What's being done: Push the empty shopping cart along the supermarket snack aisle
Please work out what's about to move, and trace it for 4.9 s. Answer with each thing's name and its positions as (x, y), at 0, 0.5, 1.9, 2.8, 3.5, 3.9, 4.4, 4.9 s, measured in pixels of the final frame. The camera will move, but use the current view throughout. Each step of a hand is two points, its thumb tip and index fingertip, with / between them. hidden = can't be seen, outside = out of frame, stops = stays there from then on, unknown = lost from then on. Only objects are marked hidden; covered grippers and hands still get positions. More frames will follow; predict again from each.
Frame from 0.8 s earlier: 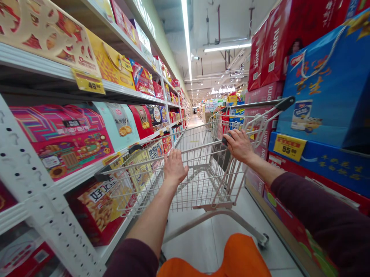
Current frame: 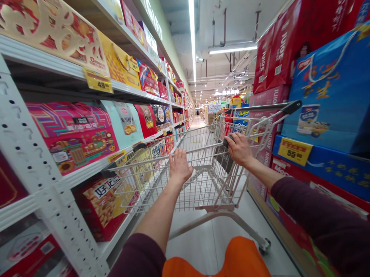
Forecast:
metal wire shopping cart: (199, 171) (199, 171) (200, 173) (197, 173) (196, 174) (195, 174) (188, 176) (187, 175)
dark gray cleaning cloth: (228, 142) (228, 142) (203, 148) (206, 147) (194, 152) (188, 167) (172, 163) (170, 179)
left hand: (190, 166)/(185, 150) (189, 167)/(184, 150) (190, 167)/(186, 148) (187, 169)/(186, 150) (187, 171)/(185, 151) (179, 182)/(177, 161) (160, 197)/(158, 178) (159, 202)/(157, 182)
right hand: (227, 145)/(223, 138) (228, 145)/(223, 138) (205, 154)/(197, 147) (209, 153)/(200, 148) (198, 156)/(191, 154) (194, 171)/(187, 173) (177, 170)/(168, 171) (176, 184)/(167, 186)

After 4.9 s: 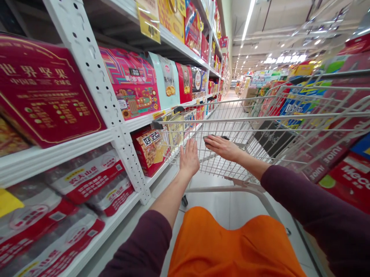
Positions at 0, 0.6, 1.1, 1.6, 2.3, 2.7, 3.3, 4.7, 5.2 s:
metal wire shopping cart: (225, 142) (223, 145) (223, 144) (219, 144) (219, 142) (222, 139) (218, 139) (222, 142) (228, 142)
dark gray cleaning cloth: (208, 142) (201, 143) (194, 135) (181, 123) (173, 129) (167, 130) (170, 138) (191, 141) (202, 132)
left hand: (194, 159)/(195, 142) (191, 155)/(190, 137) (190, 149)/(184, 136) (184, 150)/(176, 134) (183, 139)/(183, 131) (174, 140)/(179, 136) (168, 151)/(166, 136) (182, 150)/(181, 132) (194, 149)/(194, 130)
right hand: (213, 148)/(204, 147) (205, 149)/(196, 146) (199, 145)/(188, 141) (183, 131)/(176, 127) (173, 137)/(167, 129) (172, 136)/(163, 132) (176, 146)/(167, 144) (196, 148)/(188, 145) (207, 142)/(198, 138)

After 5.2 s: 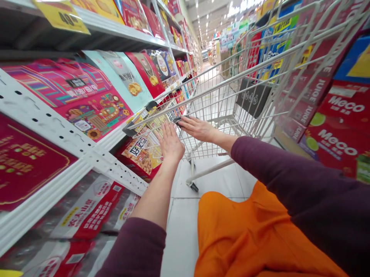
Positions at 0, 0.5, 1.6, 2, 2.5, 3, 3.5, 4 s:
metal wire shopping cart: (209, 122) (213, 122) (214, 124) (216, 123) (219, 120) (222, 119) (224, 119) (226, 120)
dark gray cleaning cloth: (179, 122) (198, 107) (214, 118) (217, 93) (219, 117) (232, 95) (238, 91) (240, 106)
left hand: (179, 143)/(171, 124) (191, 136)/(185, 115) (208, 135)/(204, 113) (211, 132)/(206, 109) (212, 132)/(209, 109) (219, 126)/(218, 101) (226, 125)/(225, 101) (232, 124)/(232, 101)
right hand: (189, 131)/(178, 130) (203, 114)/(193, 110) (221, 124)/(212, 124) (225, 103)/(212, 101) (227, 122)/(218, 124) (237, 102)/(225, 100) (245, 100)/(232, 95) (246, 113)/(236, 110)

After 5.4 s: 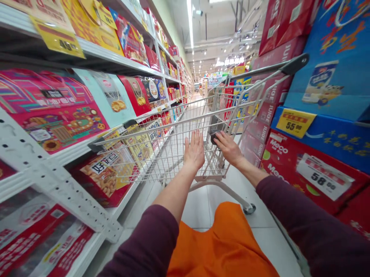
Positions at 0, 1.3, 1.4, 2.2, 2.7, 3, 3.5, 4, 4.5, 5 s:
metal wire shopping cart: (186, 150) (183, 147) (182, 146) (177, 145) (171, 143) (165, 142) (162, 143) (167, 142) stops
dark gray cleaning cloth: (216, 138) (220, 108) (225, 102) (228, 99) (214, 104) (211, 103) (203, 102) (199, 107) (196, 109) (193, 115)
left hand: (199, 151)/(201, 134) (212, 128)/(211, 112) (211, 128)/(211, 112) (207, 130)/(207, 113) (198, 129)/(198, 114) (193, 131)/(192, 115) (188, 132)/(186, 115) (191, 132)/(187, 115) (190, 132)/(186, 115) (188, 130)/(185, 116)
right hand: (220, 143)/(212, 140) (226, 112)/(217, 108) (230, 108)/(221, 105) (231, 108)/(221, 102) (222, 111)/(212, 107) (216, 108)/(206, 104) (208, 110)/(198, 105) (205, 116)/(195, 112) (202, 118)/(193, 113) (196, 126)/(189, 119)

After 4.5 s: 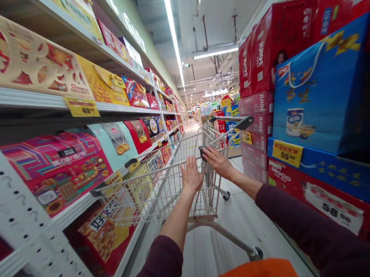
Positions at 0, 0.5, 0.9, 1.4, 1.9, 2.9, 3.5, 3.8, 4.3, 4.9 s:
dark gray cleaning cloth: (203, 152) (200, 157) (200, 155) (202, 148) (202, 166) (204, 152) (219, 137) (208, 145) (218, 136) (221, 134)
left hand: (200, 173)/(194, 157) (198, 172)/(193, 158) (197, 174)/(192, 158) (197, 175)/(192, 159) (199, 176)/(195, 158) (201, 175)/(196, 157) (211, 169)/(206, 152) (211, 168)/(207, 152) (213, 169)/(207, 152) (216, 162)/(207, 150)
right hand: (210, 160)/(201, 155) (205, 167)/(198, 161) (205, 162)/(197, 156) (208, 154)/(200, 148) (208, 172)/(200, 169) (210, 158)/(201, 154) (222, 142)/(214, 136) (212, 149)/(204, 145) (216, 145)/(214, 133) (221, 140)/(218, 132)

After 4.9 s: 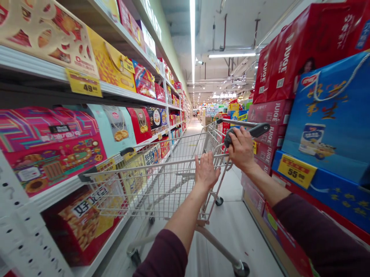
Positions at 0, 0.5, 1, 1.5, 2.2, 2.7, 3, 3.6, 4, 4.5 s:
dark gray cleaning cloth: (230, 138) (231, 139) (209, 149) (204, 152) (199, 152) (197, 154) (194, 153) (191, 154) (199, 154) (199, 172)
left hand: (218, 167)/(210, 152) (216, 167)/(208, 153) (207, 168)/(199, 155) (200, 170)/(194, 155) (194, 172)/(191, 156) (186, 172)/(182, 157) stops
right hand: (229, 144)/(227, 135) (228, 143)/(225, 138) (209, 155)/(206, 153) (205, 160)/(201, 159) (201, 159)/(195, 156) (196, 162)/(190, 157) (195, 162)/(189, 157) (193, 161)/(187, 158) (199, 163)/(193, 155) (206, 180)/(198, 178)

